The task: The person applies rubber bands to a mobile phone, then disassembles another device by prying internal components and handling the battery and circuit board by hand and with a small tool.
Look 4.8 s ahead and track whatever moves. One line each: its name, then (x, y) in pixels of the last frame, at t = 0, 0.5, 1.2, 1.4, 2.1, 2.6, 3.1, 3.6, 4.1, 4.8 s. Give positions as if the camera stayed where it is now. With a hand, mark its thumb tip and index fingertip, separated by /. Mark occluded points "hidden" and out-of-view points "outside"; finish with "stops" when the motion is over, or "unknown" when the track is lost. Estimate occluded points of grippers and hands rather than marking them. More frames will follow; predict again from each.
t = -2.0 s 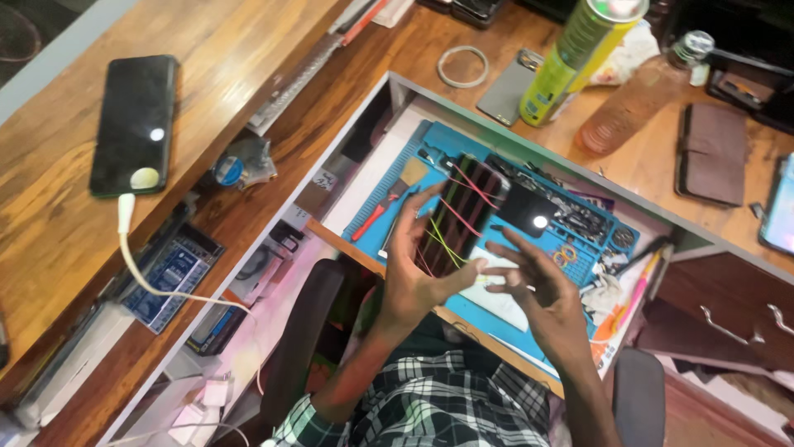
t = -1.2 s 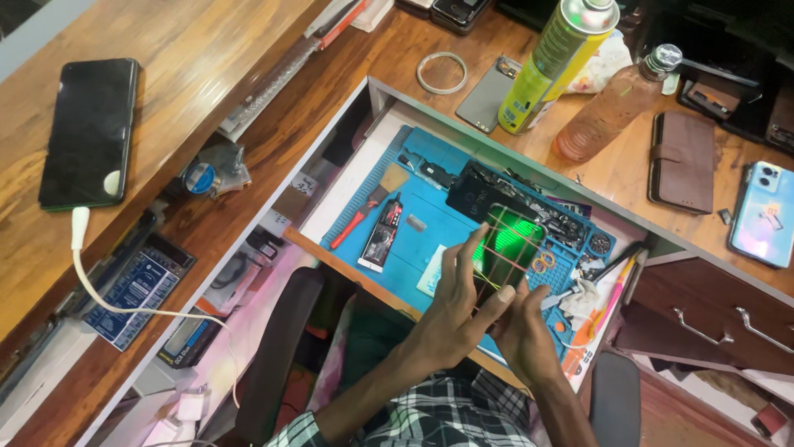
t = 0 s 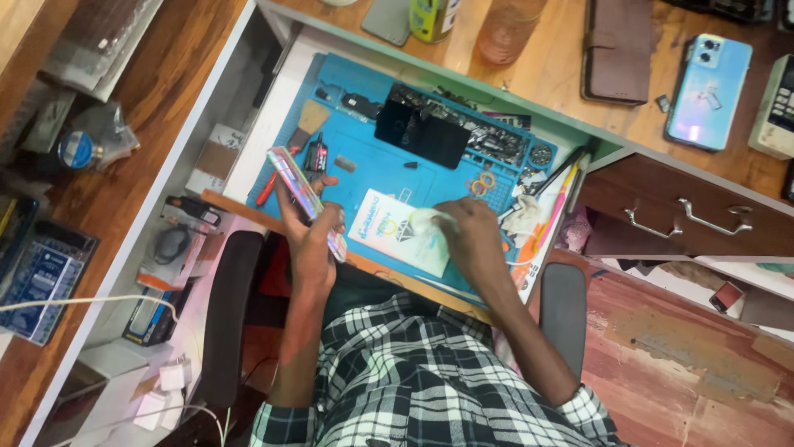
phone wrapped in rubber bands: (306, 204) (314, 207) (314, 209) (319, 207) (364, 204) (336, 213) (343, 220) (329, 213) (324, 204) (324, 201)
white wiping cloth: (428, 223) (445, 173) stops
white printed screen packet: (399, 232) (399, 232) (395, 220) (394, 224) (581, 243) hidden hidden hidden hidden hidden
SIM card tray: hidden hidden hidden hidden (399, 184) (399, 184) (408, 194) (356, 199) (360, 199) (371, 198)
left hand: (335, 212)/(289, 159) (336, 219)/(297, 161) (336, 218)/(304, 167) (340, 206)/(309, 167) (348, 186)/(359, 165) (347, 200)/(285, 156) (359, 205)/(347, 175) (353, 197)/(354, 204) (356, 197)/(356, 193) (363, 206)/(361, 191)
right hand: (432, 217)/(434, 205) (418, 217)/(419, 192) (400, 206)/(412, 182) (387, 223)/(408, 189) (635, 227)/(632, 228) (448, 207)/(447, 186) (414, 194)/(415, 187) (399, 179)/(399, 168) (400, 191)/(402, 185) (402, 193)/(406, 183)

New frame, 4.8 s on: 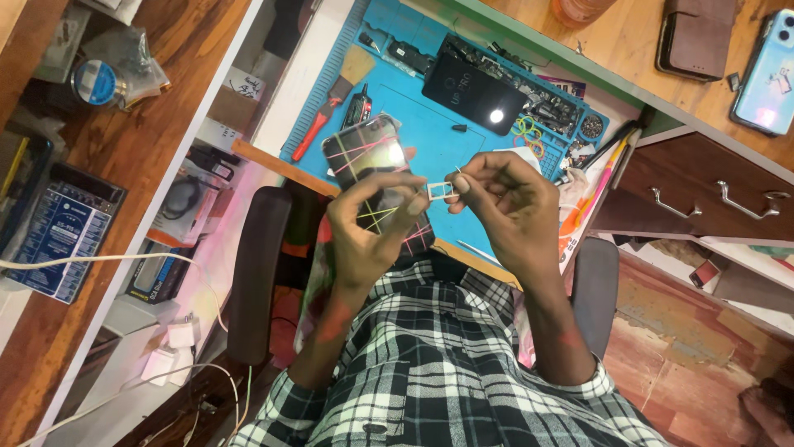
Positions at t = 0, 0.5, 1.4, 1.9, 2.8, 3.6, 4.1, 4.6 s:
phone wrapped in rubber bands: (378, 186) (381, 188) (394, 191) (398, 189) (416, 158) (457, 188) (467, 182) (462, 181)
small SIM card: (458, 173) (490, 176) (463, 177) hidden hidden hidden hidden hidden
left hand: (425, 196)/(419, 177) (424, 190)/(428, 192) (441, 198)/(440, 188) (450, 201)/(447, 196) (456, 182)/(443, 183) (460, 192)/(449, 168) (444, 181)/(440, 173) (444, 171)/(439, 166)
right hand: (460, 181)/(463, 170) (490, 187)/(498, 165) (476, 187)/(460, 174) (472, 186)/(466, 175) (415, 276)/(437, 175) (443, 240)/(461, 164) (441, 233)/(476, 156) (430, 237)/(469, 155)

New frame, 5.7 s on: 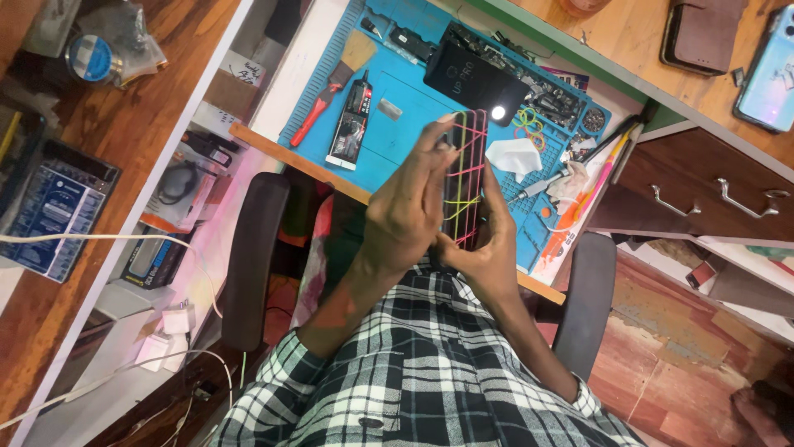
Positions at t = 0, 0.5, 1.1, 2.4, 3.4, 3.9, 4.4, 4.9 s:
phone wrapped in rubber bands: (463, 180) (473, 178) (484, 178) (479, 189) (459, 194) stops
left hand: (449, 155)/(439, 142) (431, 143)/(434, 138) (433, 149)/(436, 139) (447, 160)/(443, 148) (454, 185)/(458, 124) (434, 167)/(459, 125) (422, 149)/(458, 117) (426, 161)/(456, 107)
right hand: (437, 237)/(477, 152) (441, 237)/(492, 147) (452, 229)/(530, 136) (452, 255)/(502, 155) (448, 267)/(453, 170) (439, 262)/(465, 169) (427, 258)/(475, 161) (428, 255)/(485, 159)

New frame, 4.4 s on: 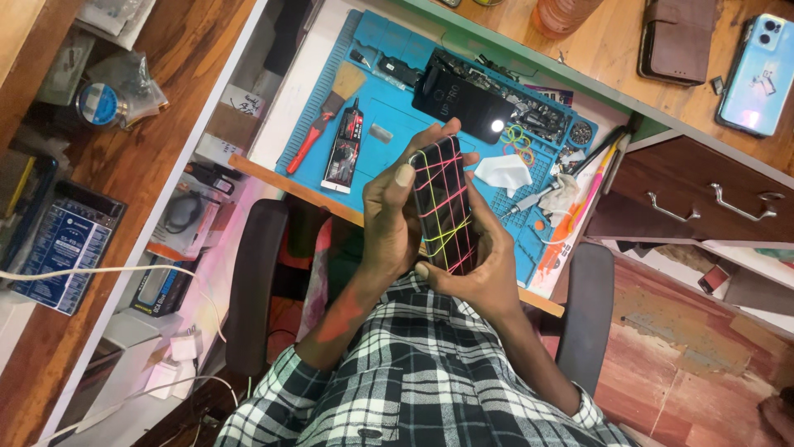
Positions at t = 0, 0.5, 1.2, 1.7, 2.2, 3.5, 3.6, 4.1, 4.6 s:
phone wrapped in rubber bands: (444, 206) (452, 205) (466, 199) (420, 186) (389, 193) (388, 207) (384, 209) (394, 199) (401, 207)
black and red glue tube: (345, 148) (345, 148) (345, 148) (345, 148) (345, 148) (345, 148) (345, 148) (345, 148) (356, 127)
small black glue cap: (453, 137) (453, 137) (453, 137) (453, 137) (453, 137) (453, 137) (453, 137) (462, 140) (475, 143)
left hand: (407, 165)/(441, 133) (412, 177)/(439, 123) (411, 184)/(442, 143) (380, 183)/(431, 170) (370, 189)/(387, 170) (389, 194)/(360, 180) (385, 197)/(362, 186) (411, 196)/(383, 163) (374, 137)/(342, 110)
right hand: (421, 269)/(462, 173) (422, 266)/(471, 170) (428, 248)/(498, 155) (458, 199)/(476, 144) (488, 145)/(509, 99) (626, 200)/(631, 216) (561, 171)/(565, 168) (464, 150)/(465, 139) (474, 150)/(470, 134)

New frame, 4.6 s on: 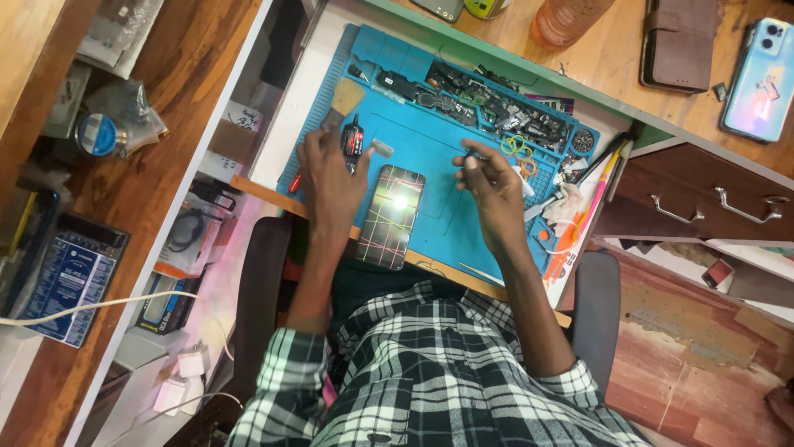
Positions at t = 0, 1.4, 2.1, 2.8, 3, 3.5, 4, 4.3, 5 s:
black and red glue tube: (350, 149) (413, 162) (413, 165) (417, 167) (415, 168) (411, 180) (425, 179) (437, 194) (450, 209)
small black glue cap: (468, 159) (442, 147) (443, 150) (443, 154) (438, 157) (434, 164) (439, 167) (453, 173) (475, 173)
left hand: (368, 153)/(336, 128) (416, 177)/(414, 135) (416, 176)/(417, 138) (415, 180)/(418, 139) (414, 182)/(417, 140) (407, 188)/(416, 148) (429, 196)/(428, 147) (450, 203)/(438, 141) (480, 214)/(456, 146)
right hand: (467, 164)/(463, 147) (462, 143)/(459, 127) (466, 146)/(462, 131) (459, 149)/(460, 129) (454, 154)/(452, 135) (450, 163)/(443, 141) (441, 160)/(448, 140) (462, 167)/(462, 154) (466, 174)/(474, 158)

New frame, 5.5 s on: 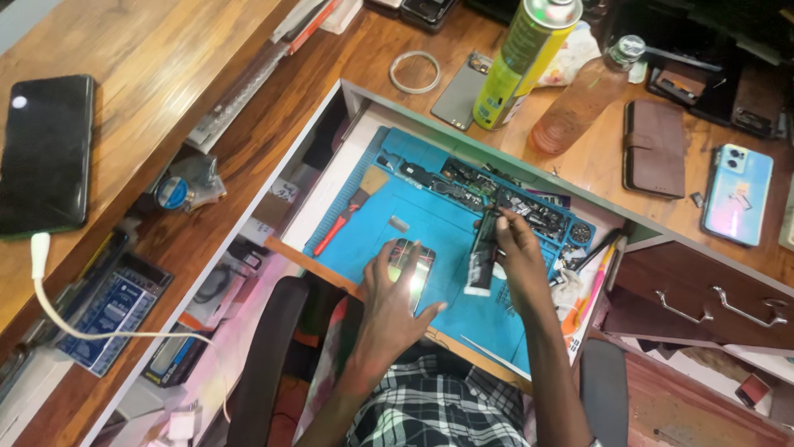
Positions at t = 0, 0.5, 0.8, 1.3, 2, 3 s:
phone wrapped in rubber bands: (411, 276) (401, 263) (386, 247) (378, 260) (383, 259) (397, 247)
black and red glue tube: (484, 252) (470, 247) (437, 262) (426, 262) (466, 255) (466, 259)
small black glue cap: (495, 202) (457, 205) (451, 215) (413, 220) (483, 208) (495, 218)
left hand: (442, 306)/(418, 247) (416, 299)/(379, 228) (400, 264)/(388, 217) (391, 275)/(377, 229) (396, 272)/(377, 229) (413, 271)/(393, 221)
right hand: (496, 221)/(488, 210) (475, 239)/(481, 227) (449, 252)/(457, 224) (419, 284)/(444, 245) (450, 272)/(454, 253) (443, 283)/(445, 260)

